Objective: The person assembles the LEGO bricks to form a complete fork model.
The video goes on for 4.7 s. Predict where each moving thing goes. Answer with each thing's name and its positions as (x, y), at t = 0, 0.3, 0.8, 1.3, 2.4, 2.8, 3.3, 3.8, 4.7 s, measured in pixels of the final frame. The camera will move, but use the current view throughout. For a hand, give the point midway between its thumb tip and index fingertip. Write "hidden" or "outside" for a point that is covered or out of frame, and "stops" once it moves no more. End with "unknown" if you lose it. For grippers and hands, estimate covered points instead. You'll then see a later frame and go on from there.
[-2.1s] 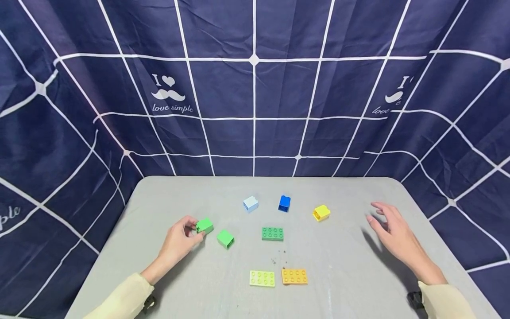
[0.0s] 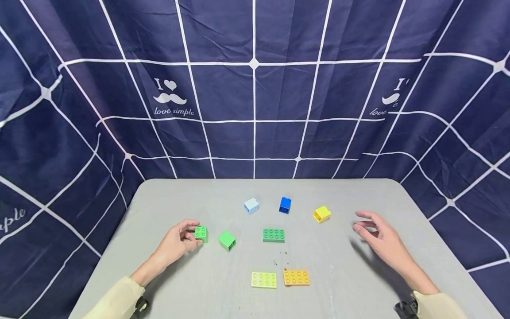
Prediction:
right hand: (366, 221) (357, 222) (337, 225) (313, 226) (270, 235) (257, 236) (241, 240) (233, 245) (241, 249)

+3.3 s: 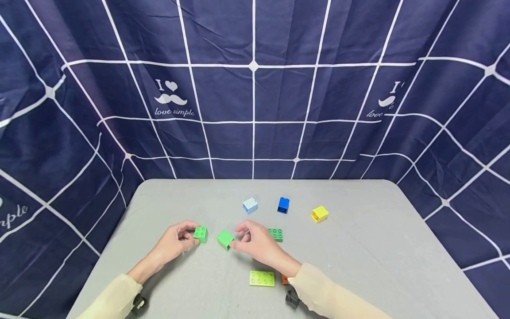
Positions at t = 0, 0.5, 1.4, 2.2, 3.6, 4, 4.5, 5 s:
green square brick: (226, 239) (226, 237) (228, 239) (227, 238) (214, 232) (211, 229) (207, 227) (204, 227)
right hand: (240, 239) (232, 244) (240, 247) (235, 242) (224, 234) (220, 232) (216, 230) (214, 230)

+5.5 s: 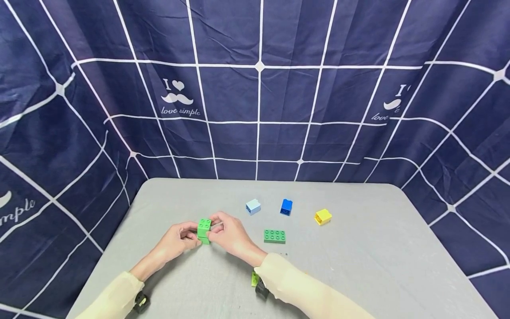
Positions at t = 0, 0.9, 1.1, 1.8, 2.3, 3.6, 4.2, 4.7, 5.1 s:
right hand: (213, 230) (210, 233) (210, 233) (211, 233) (210, 233) (217, 232) (243, 238) (266, 244) (286, 252)

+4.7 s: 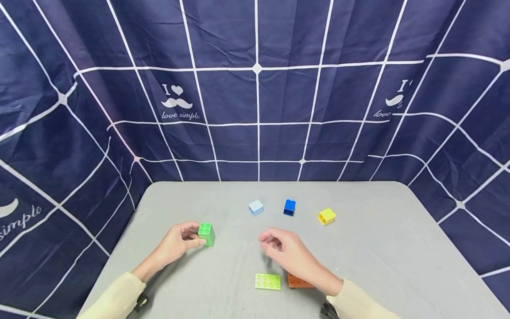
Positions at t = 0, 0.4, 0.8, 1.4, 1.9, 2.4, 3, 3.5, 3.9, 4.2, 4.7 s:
left hand: (212, 239) (212, 238) (212, 238) (209, 239) (217, 271) (254, 284) (266, 284) (270, 288) (269, 286) stops
right hand: (268, 246) (288, 253) (296, 266) (305, 278) (305, 283) (305, 284) (305, 284) (305, 286) (306, 286) (307, 284) (302, 282)

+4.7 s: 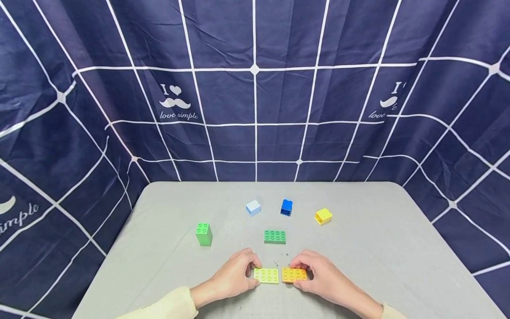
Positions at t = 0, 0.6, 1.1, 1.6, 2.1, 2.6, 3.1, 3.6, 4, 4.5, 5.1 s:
right hand: (299, 280) (296, 281) (295, 282) (294, 284) (301, 268) (318, 244) (330, 230) (337, 219) (339, 215) (334, 217) (330, 220)

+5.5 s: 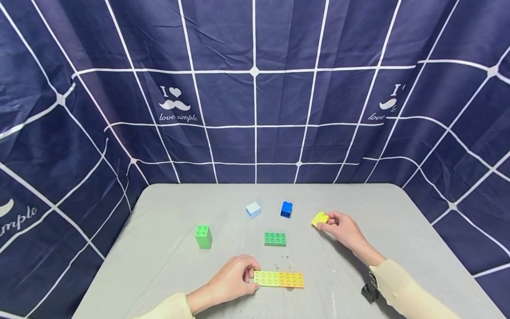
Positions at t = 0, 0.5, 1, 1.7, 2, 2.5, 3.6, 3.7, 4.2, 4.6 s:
yellow square brick: (320, 220) (320, 224) (319, 229) (315, 241) (315, 244) (311, 251) (302, 272) (302, 272) (301, 275) (300, 277)
right hand: (330, 223) (329, 226) (329, 232) (325, 242) (325, 245) (320, 253) (310, 274) (310, 275) (309, 279) (308, 282)

